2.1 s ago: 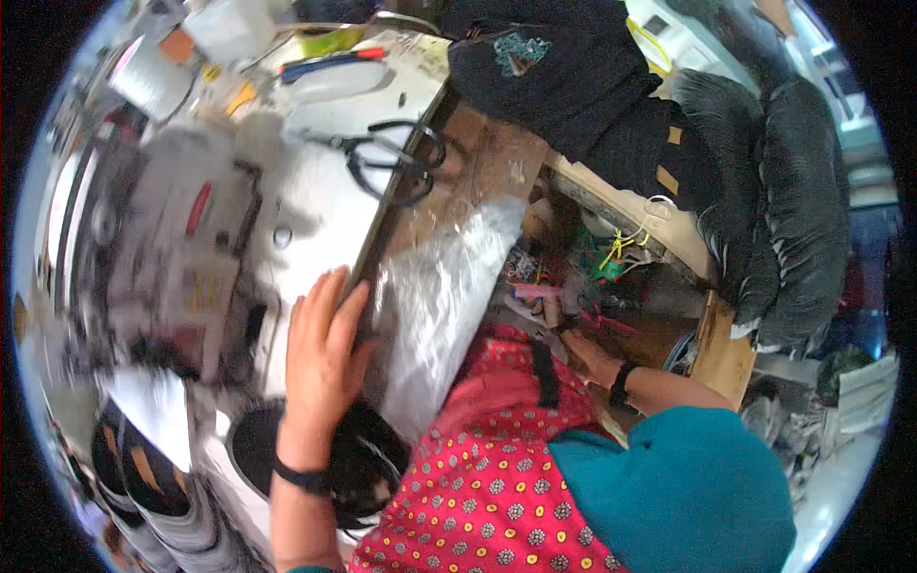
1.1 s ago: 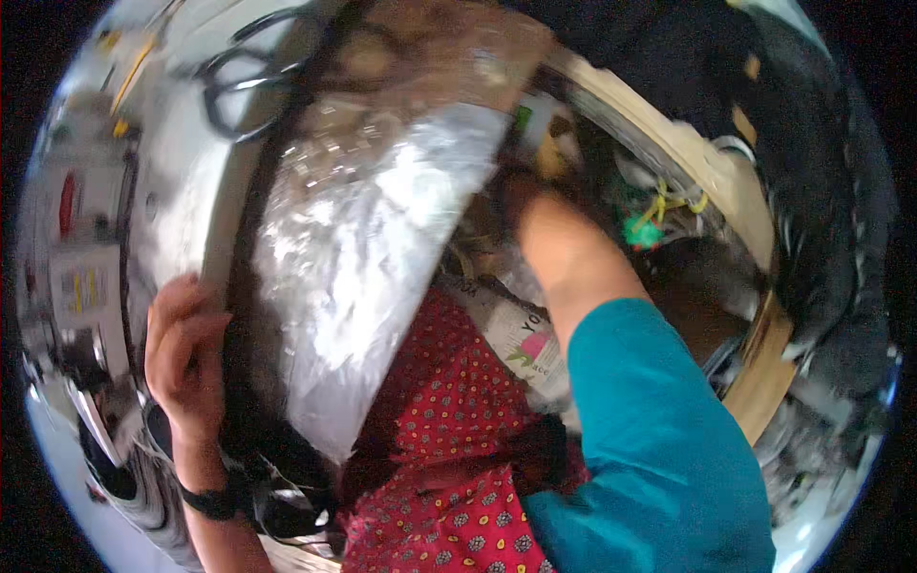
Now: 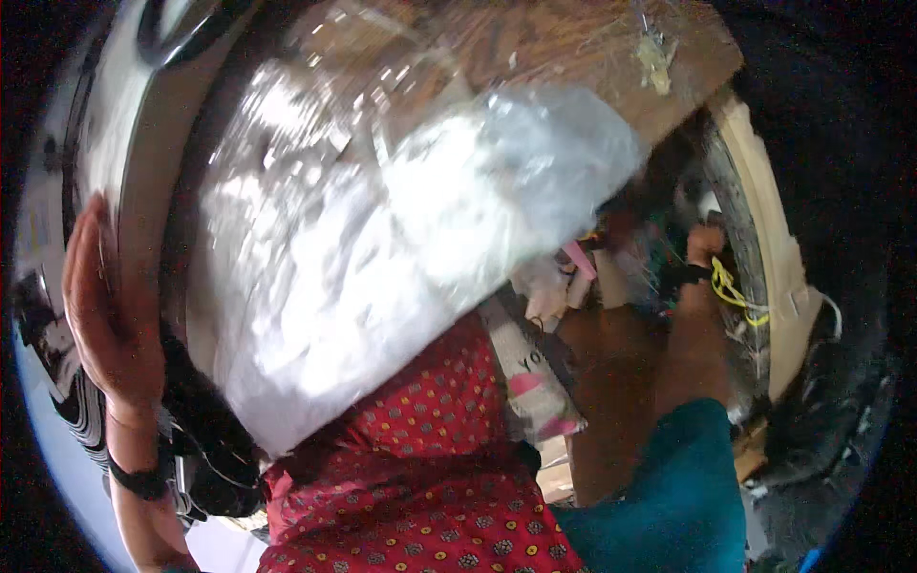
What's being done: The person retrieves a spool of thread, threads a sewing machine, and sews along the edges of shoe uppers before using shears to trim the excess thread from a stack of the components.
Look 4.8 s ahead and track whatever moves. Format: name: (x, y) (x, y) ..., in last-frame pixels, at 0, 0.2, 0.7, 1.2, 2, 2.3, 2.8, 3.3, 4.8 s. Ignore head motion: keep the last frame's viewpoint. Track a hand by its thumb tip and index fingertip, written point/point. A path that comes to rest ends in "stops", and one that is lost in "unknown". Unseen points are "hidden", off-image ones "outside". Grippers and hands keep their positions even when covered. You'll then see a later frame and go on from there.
large white thread spool: hidden hidden hidden hidden (603, 276) (663, 378) hidden (740, 498) hidden
white thread strand: hidden hidden hidden hidden hidden hidden hidden outside (371, 356)
left hand: (133, 270)/(93, 216) (128, 253)/(88, 188) (125, 257)/(80, 197) (131, 253)/(90, 189) (161, 216)/(142, 130) (172, 221)/(138, 118) (758, 536)/(783, 483) outside (366, 402)/(391, 406)
right hand: (693, 219)/(708, 220) (683, 223)/(700, 224) (666, 232)/(687, 229) (659, 222)/(686, 214) (606, 314)/(666, 271) (634, 459)/(752, 399) unknown

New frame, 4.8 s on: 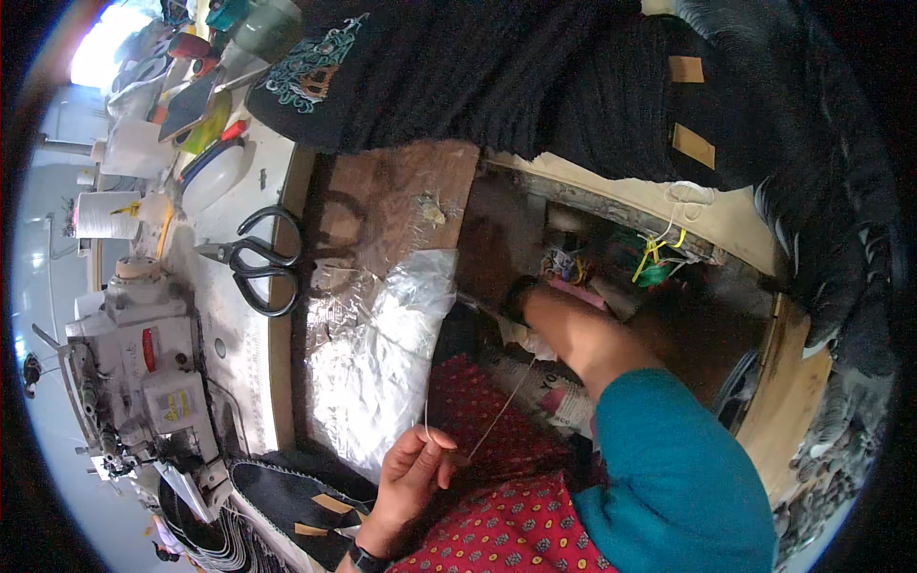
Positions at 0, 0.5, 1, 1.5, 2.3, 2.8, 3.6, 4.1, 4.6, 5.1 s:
white thread strand: (427, 415) (452, 406) (502, 495) (489, 518) (263, 545) (253, 543) outside (213, 445) (263, 495) (321, 454)
left hand: (435, 442)/(451, 441) (457, 439)/(473, 438) (347, 445)/(350, 381) outside outside unknown
right hand: (463, 257)/(462, 228) (468, 239)/(460, 220) (596, 512)/(561, 525) (731, 56)/(715, 51) (315, 432)/(331, 445) (510, 241)/(513, 215) (392, 217)/(372, 170) (538, 155)/(566, 156) (315, 453)/(334, 455) (325, 464)/(311, 436)

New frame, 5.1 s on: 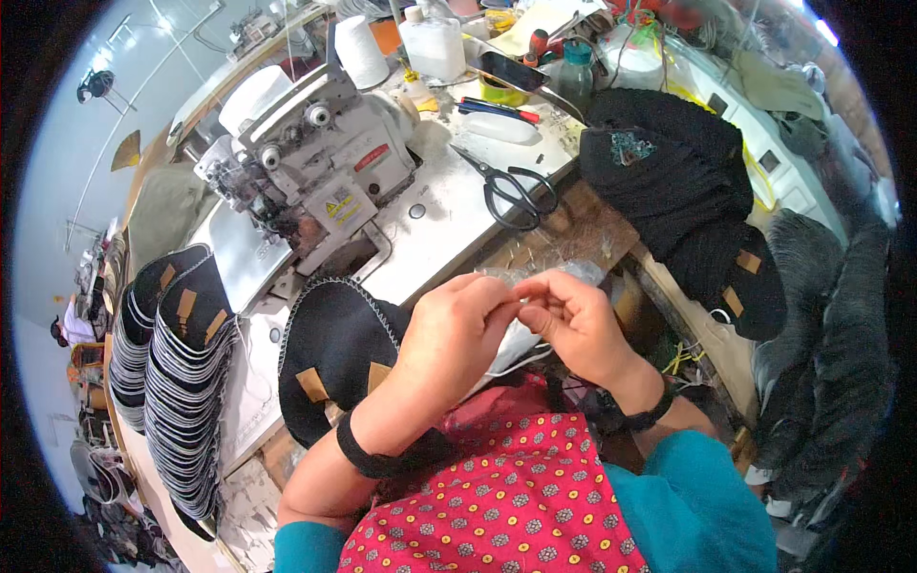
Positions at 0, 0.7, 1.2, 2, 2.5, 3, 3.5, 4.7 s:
white thread strand: (519, 304) hidden hidden hidden hidden hidden (282, 394) (246, 347)
left hand: (514, 307)/(504, 304) (520, 223)/(535, 191) (520, 212)/(526, 184) (520, 242)/(523, 228) (527, 226)/(522, 225) (518, 207)/(517, 204) unknown
right hand: (515, 312)/(510, 293) (567, 313)/(566, 309) (539, 286)/(540, 281) (545, 297)/(547, 293) (541, 298)/(544, 293) (544, 283)/(549, 278) (482, 316)/(459, 250) (321, 270)/(332, 276)

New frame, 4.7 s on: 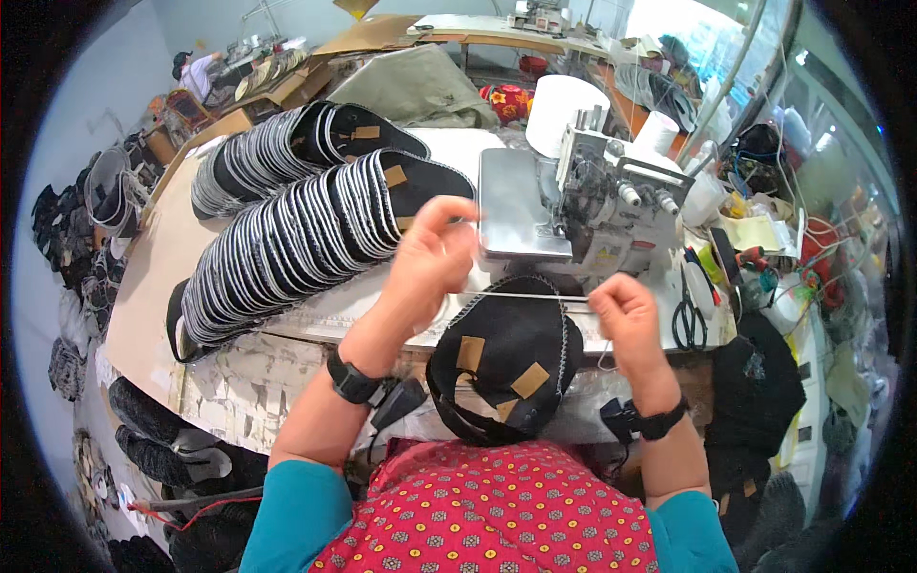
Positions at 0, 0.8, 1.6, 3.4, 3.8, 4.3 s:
white thread strand: (523, 297) (515, 189) hidden hidden hidden hidden
black shoe upper with tan tabs: (509, 351) (506, 346) (526, 258) (535, 193) (590, 190) (503, 237)
left hand: (486, 245)/(481, 257) (476, 297)/(443, 287) (427, 206)/(462, 206) (478, 240)/(490, 217) (519, 224)/(522, 202) (456, 164)/(477, 180)
right hand: (589, 291)/(593, 302) (554, 313)/(553, 293) (573, 263)/(559, 249) (554, 270)/(548, 260) (553, 267)/(551, 258) (556, 305)/(552, 294)

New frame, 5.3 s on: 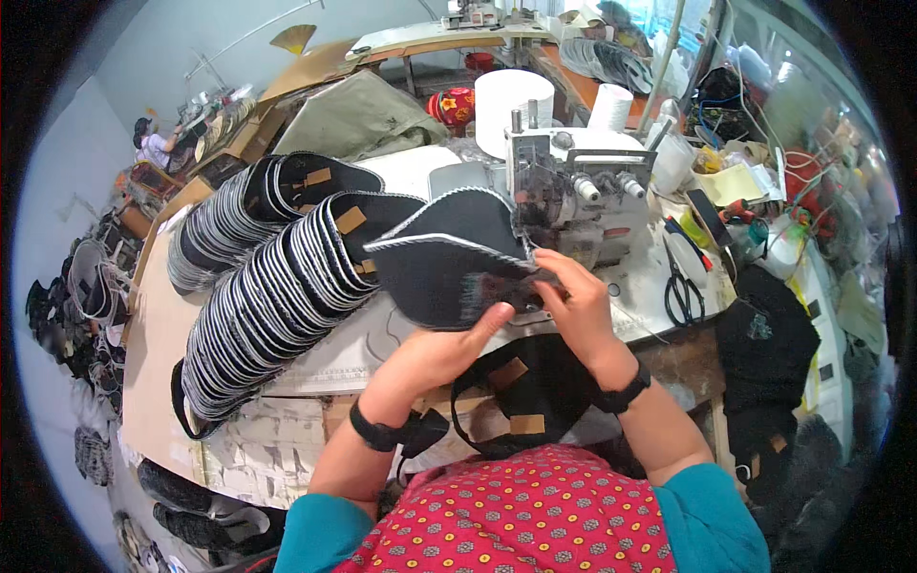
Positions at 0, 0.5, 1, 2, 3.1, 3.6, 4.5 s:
black shoe upper with tan tabs: (451, 261) (450, 184) (386, 236) hidden (385, 237) stops
black shoe upper with tan tabs: (523, 394) (516, 394) (524, 341) (453, 238) (527, 172) (470, 257) (453, 244)
left hand: (497, 307)/(492, 285) (449, 232)/(462, 197) (383, 300)/(390, 265) (418, 223)/(417, 239) (475, 257)/(463, 206) (412, 219)/(427, 225) (487, 291)/(478, 271)
right hand: (541, 281)/(539, 264) (527, 357)/(524, 342) (589, 296)/(592, 288) (516, 290)/(517, 262) (513, 277)/(520, 266) (537, 324)/(527, 315) (537, 294)/(539, 268)

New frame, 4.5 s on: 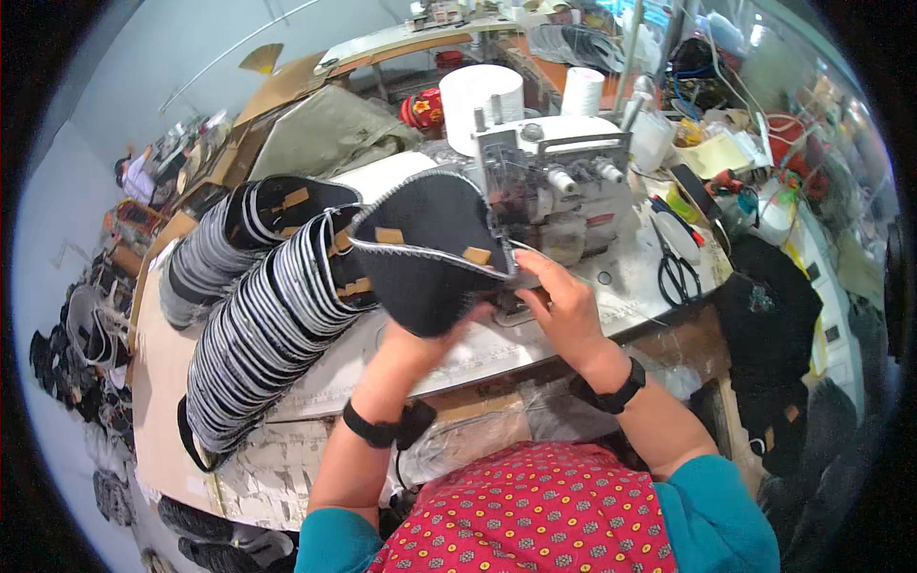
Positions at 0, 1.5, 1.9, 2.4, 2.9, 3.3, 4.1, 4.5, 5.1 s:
black-handled shears: (675, 271) (680, 301) (527, 307) (372, 170) (379, 225) (339, 264) (470, 454) (523, 466) (683, 431)
black shoe upper with tan tabs: (430, 255) (250, 248) (256, 300) (373, 210) (403, 213) (389, 247) (551, 399) hidden hidden
long stack of white-edged shoe uppers: (269, 322) (269, 322) (269, 322) (269, 322) (297, 315) (294, 314) (391, 359) (423, 373) (434, 383)
left hand: (471, 296)/(460, 277) (217, 312)/(216, 286) (228, 347)/(230, 321) (222, 377)/(204, 374) (180, 425)/(202, 421) (171, 416)/(167, 415) (225, 443)/(248, 413) (425, 497)/(394, 478) (495, 491)/(524, 476)
right hand: (524, 293)/(522, 266) (667, 307)/(666, 294) (502, 253)/(506, 313) (357, 183)/(361, 172) (336, 220)/(333, 230) (309, 289)/(316, 274) (442, 463)/(415, 410) (495, 483)/(483, 439) (659, 432)/(670, 423)

